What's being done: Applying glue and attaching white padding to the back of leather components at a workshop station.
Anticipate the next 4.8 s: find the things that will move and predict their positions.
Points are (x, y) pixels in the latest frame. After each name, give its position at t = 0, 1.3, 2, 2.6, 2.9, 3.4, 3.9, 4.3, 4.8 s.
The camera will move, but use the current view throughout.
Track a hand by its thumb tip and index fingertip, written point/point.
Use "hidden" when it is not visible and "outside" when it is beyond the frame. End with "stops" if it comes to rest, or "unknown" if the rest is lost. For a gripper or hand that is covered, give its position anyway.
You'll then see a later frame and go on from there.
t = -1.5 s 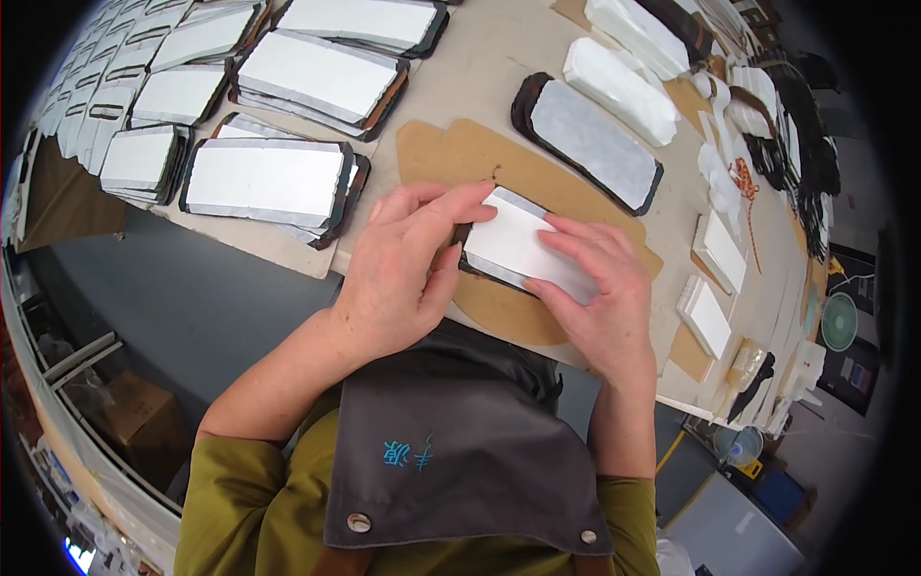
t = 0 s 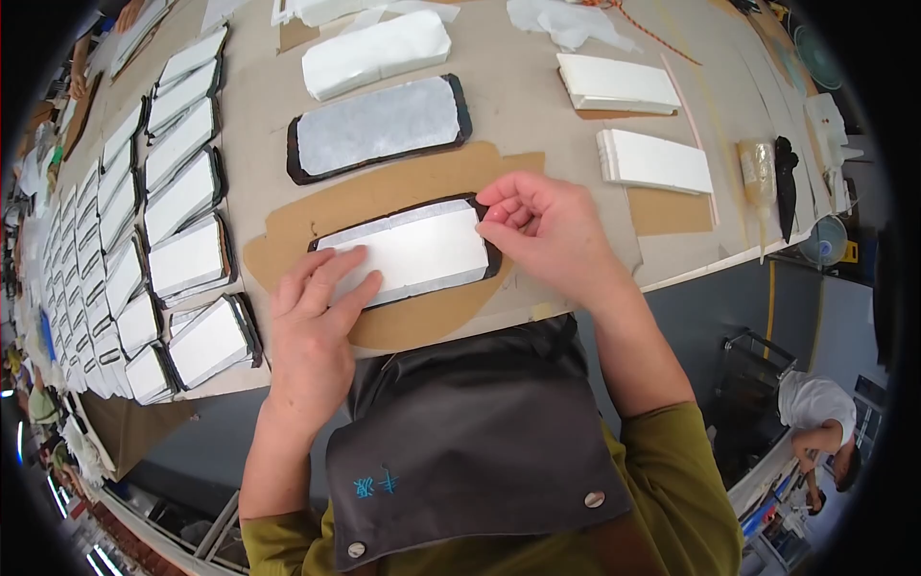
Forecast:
left hand: (330, 312)/(369, 278) (436, 297)/(466, 249) (325, 313)/(326, 280) (322, 321)/(332, 274) (322, 312)/(336, 278) (521, 141)/(539, 74) (596, 108)/(576, 59) (606, 94)/(580, 71) (606, 95)/(585, 74)
right hand: (486, 227)/(484, 206) (484, 233)/(483, 218) (500, 228)/(501, 213) (401, 258)/(384, 253) (420, 245)/(398, 242) (669, 164)/(680, 140) (667, 155)/(683, 122) (678, 138)/(693, 100) (637, 127)/(629, 84)

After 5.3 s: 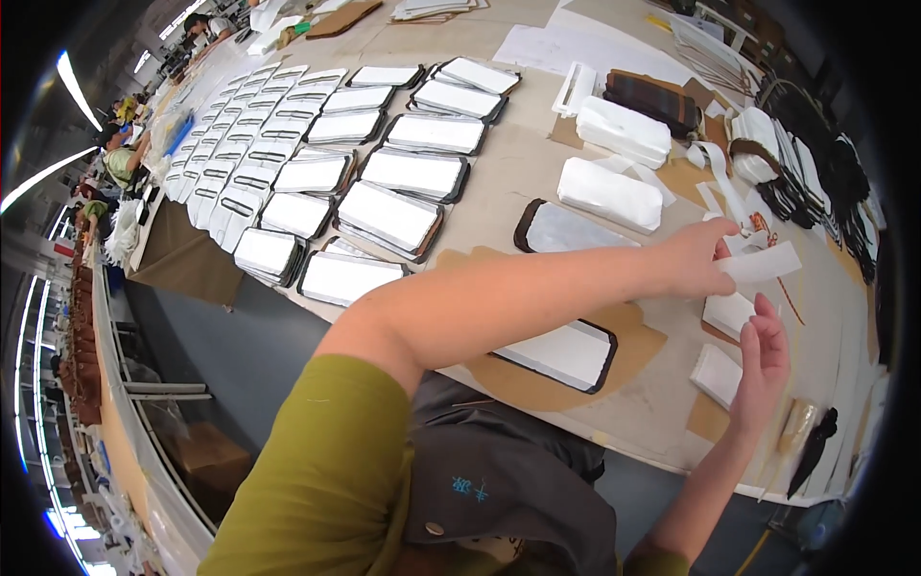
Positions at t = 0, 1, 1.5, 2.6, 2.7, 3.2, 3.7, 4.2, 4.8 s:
white rectangular padding sheet: (758, 265) (587, 235) (575, 242) (582, 245) (589, 249) (590, 252) (604, 255) stops
left hand: (723, 296)/(726, 237) (519, 236)/(534, 204) (516, 237)/(532, 205) (510, 234)/(540, 225) (509, 234)/(540, 224) (502, 232)/(547, 233) (595, 261)/(617, 255) (600, 273)/(629, 272) (616, 282)/(631, 269)
right hand: (746, 331)/(752, 318) (599, 267)/(598, 239) (587, 270)/(589, 237) (636, 279)/(639, 247) (654, 285)/(658, 265) (645, 278)/(649, 267) (642, 275)/(646, 263) (641, 278)/(646, 262) (639, 288)/(645, 268)

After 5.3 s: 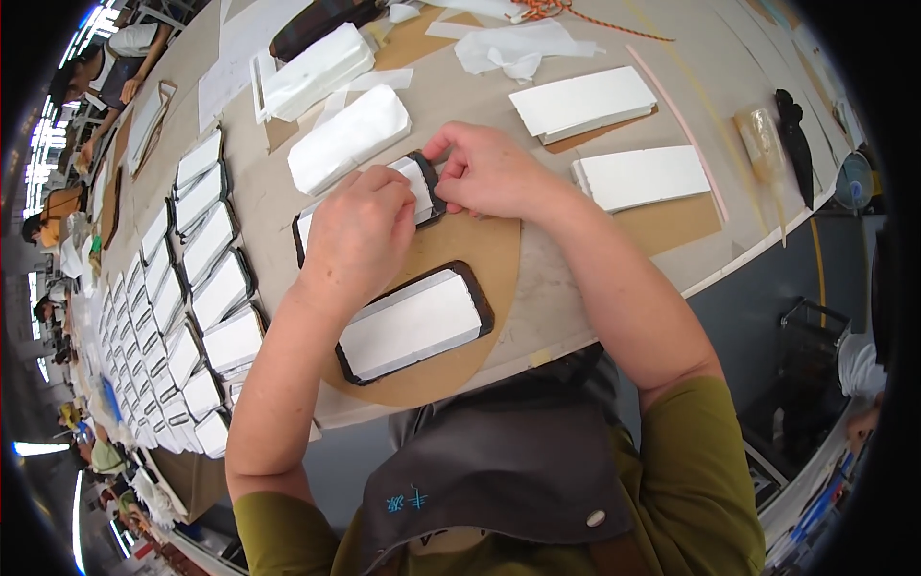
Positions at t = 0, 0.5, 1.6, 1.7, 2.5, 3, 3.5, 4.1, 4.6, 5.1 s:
left hand: (404, 212)/(403, 207) (409, 211)/(407, 206) (416, 216)/(419, 206) (416, 216)/(420, 206) (417, 222)/(410, 210) (416, 218)/(413, 210) (396, 204)/(393, 198) (411, 213)/(413, 205) (418, 239)/(423, 210) (416, 245)/(414, 207)
right hand: (446, 184)/(436, 160) (443, 185)/(433, 160) (446, 191)/(436, 161) (446, 191)/(437, 161) (447, 198)/(438, 167) (448, 198)/(440, 169) (448, 197)/(440, 169) (448, 201)/(440, 168) (435, 199)/(436, 168) (433, 180)/(445, 159)

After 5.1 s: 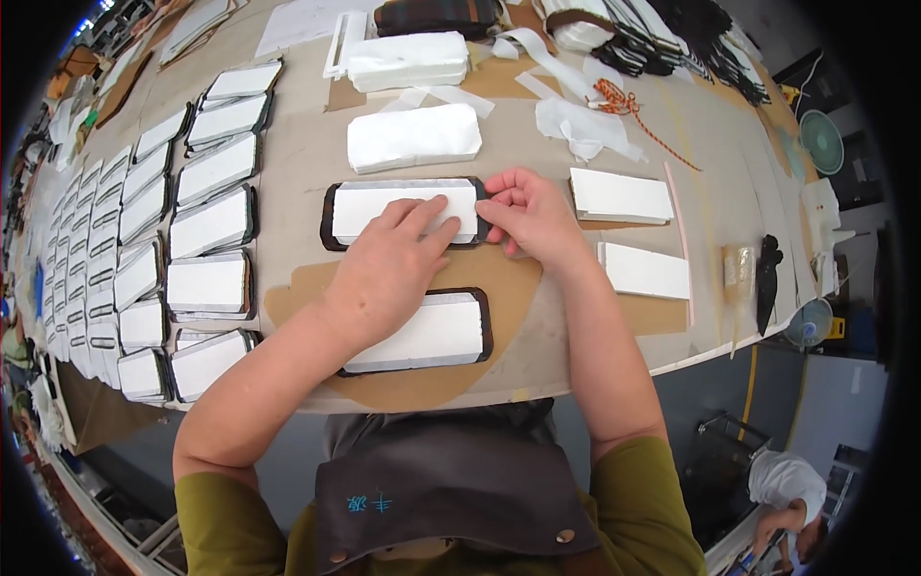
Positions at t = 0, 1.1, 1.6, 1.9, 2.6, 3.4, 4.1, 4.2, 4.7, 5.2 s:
white rectangular padding sheet: (404, 212) (409, 212) (409, 213) (403, 214) (413, 205) (412, 203) (428, 210) (428, 212) (418, 212) (404, 215)
left hand: (440, 260)/(452, 225) (322, 234)/(336, 219) (314, 254)/(342, 232) (296, 231)/(319, 207) (317, 191)/(337, 179) (325, 197)/(338, 178) (314, 192)/(326, 178) (305, 200)/(317, 188) (338, 239)/(339, 224) (340, 242)/(341, 235)
right hand: (475, 208)/(488, 194) (477, 203)/(496, 207) (479, 204)/(498, 208) (476, 200)/(492, 205) (488, 185)/(504, 186) (489, 191)/(507, 192) (492, 188)/(510, 188) (492, 182)/(509, 184) (488, 194)/(492, 180) (387, 213)/(382, 204)

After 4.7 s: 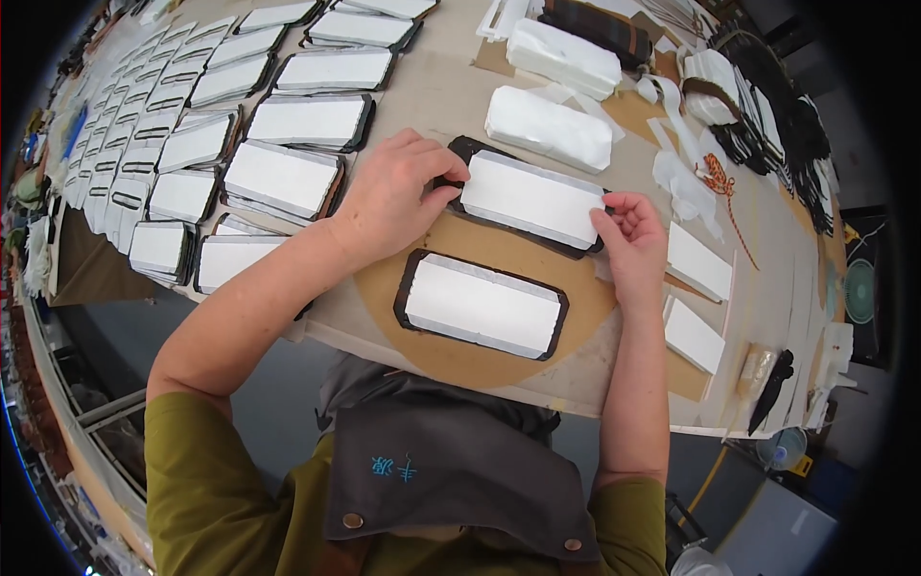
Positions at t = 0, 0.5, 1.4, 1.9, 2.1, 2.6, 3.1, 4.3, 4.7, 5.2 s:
white rectangular padding sheet: (532, 199) (523, 195) (531, 201) (546, 196) (548, 192) (552, 186) (547, 194) (552, 195) (549, 190) (581, 214)
dark plaid leather panel with gray lining: (531, 200) (524, 199) (533, 204) (550, 200) (551, 195) (554, 188) (549, 195) (553, 196) (551, 191) (584, 215)
left hand: (447, 189)/(456, 175) (447, 193)/(452, 186) (444, 187)/(449, 180) (441, 189)/(448, 179) (441, 189)/(449, 181) (436, 143)/(453, 130) (467, 168)/(481, 142) (464, 166)/(467, 177) (476, 178)/(473, 186) (532, 210)/(522, 214)
right hand: (595, 211)/(603, 200) (507, 186)/(505, 176) (595, 209)/(611, 190) (589, 206)/(596, 187) (597, 207)/(601, 186) (606, 208)/(614, 188) (603, 216)/(613, 197) (606, 204)/(613, 181) (623, 186)/(639, 170) (545, 216)/(542, 212)

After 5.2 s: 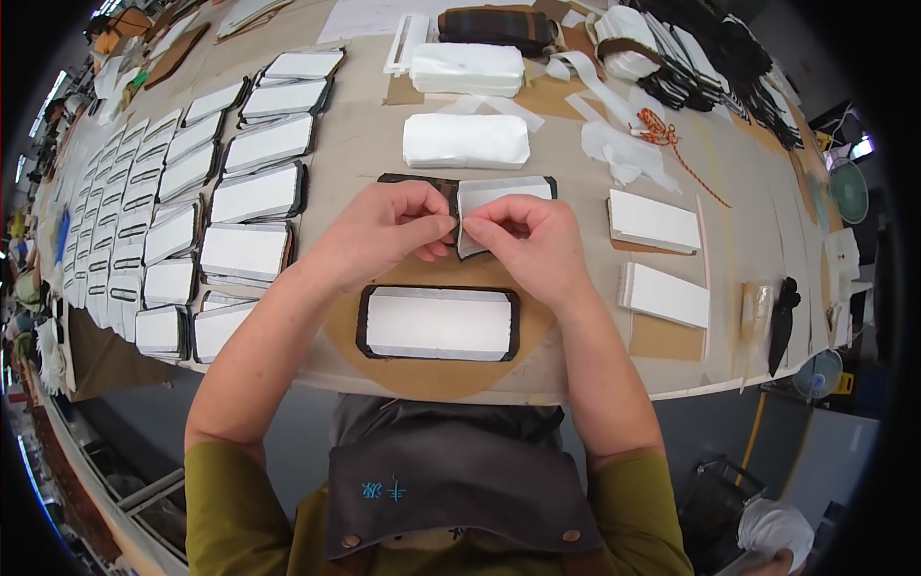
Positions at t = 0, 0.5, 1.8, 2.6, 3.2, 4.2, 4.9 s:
white rectangular padding sheet: (504, 213) (503, 215) (503, 216) (545, 220) (481, 215) (465, 211) (458, 210)
dark plaid leather panel with gray lining: (502, 213) (500, 214) (485, 223) (460, 218) (451, 213) stops
left hand: (452, 224)/(447, 230) (452, 226)/(449, 232) (460, 233)/(456, 239) (392, 208)/(382, 216) stops
right hand: (470, 225)/(470, 223) (472, 229)/(468, 227) (479, 244)/(481, 245) (596, 224)/(595, 229) (488, 204)/(498, 207) (423, 219)/(431, 220) (442, 220)/(433, 200)

